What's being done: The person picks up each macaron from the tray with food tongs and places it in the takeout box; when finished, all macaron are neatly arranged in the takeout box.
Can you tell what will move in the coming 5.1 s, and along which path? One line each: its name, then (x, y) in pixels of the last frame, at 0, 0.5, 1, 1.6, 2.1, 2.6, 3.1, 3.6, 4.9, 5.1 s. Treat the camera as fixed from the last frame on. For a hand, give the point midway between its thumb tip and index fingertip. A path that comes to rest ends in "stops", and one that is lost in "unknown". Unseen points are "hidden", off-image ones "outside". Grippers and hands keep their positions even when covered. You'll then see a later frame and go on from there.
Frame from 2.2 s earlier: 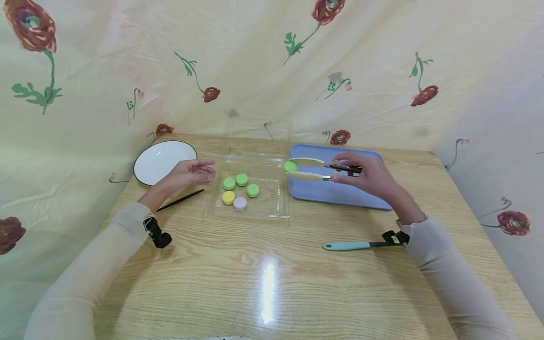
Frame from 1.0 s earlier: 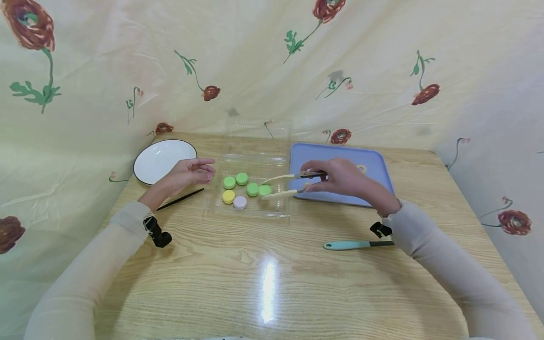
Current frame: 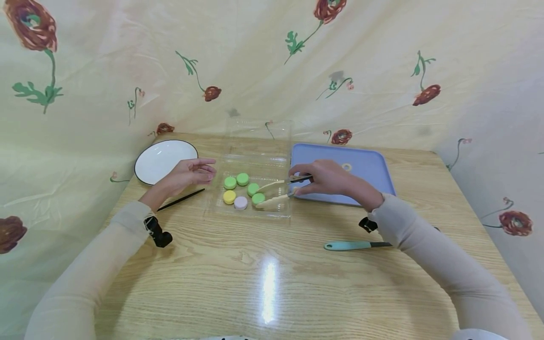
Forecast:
cream-tipped food tongs: (290, 188) (288, 187) (288, 188) (286, 187) (286, 186) (286, 186) (286, 186) (289, 185) (325, 163) (346, 160)
right hand: (302, 186) (300, 185) (300, 186) (297, 185) (297, 185) (297, 184) (297, 184) (300, 183) (339, 165) (362, 161)

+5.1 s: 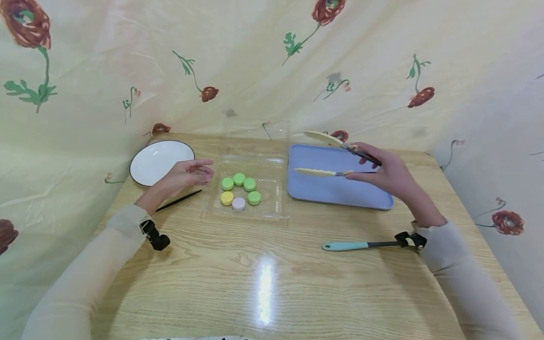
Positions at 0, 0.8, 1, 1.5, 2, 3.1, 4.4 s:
cream-tipped food tongs: (343, 161) (415, 160) (419, 162) (426, 167) (431, 176) (432, 186) (433, 187)
right hand: (360, 162) (427, 161) (432, 165) (437, 170) (442, 183) (445, 182) (450, 181)

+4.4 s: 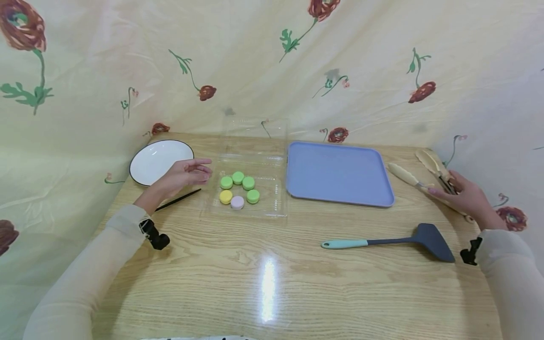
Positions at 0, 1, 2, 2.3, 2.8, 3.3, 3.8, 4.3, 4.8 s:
right hand: (452, 178) (426, 152) (318, 138) (309, 140) (303, 140) (302, 135) (301, 128) (303, 126) (304, 133)

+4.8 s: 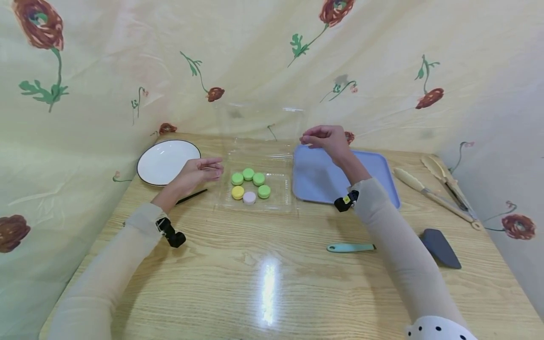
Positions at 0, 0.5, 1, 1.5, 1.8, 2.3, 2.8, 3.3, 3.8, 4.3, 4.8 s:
left hand: (228, 166) (227, 168) (227, 171) (227, 174) (225, 176) (226, 176) (224, 177) (219, 186) (223, 192) (223, 190) (223, 187)
right hand: (312, 136) (314, 152) (313, 169) (311, 185) (309, 191) (309, 196) (309, 196) (310, 196) (310, 198) (309, 200) (306, 193)

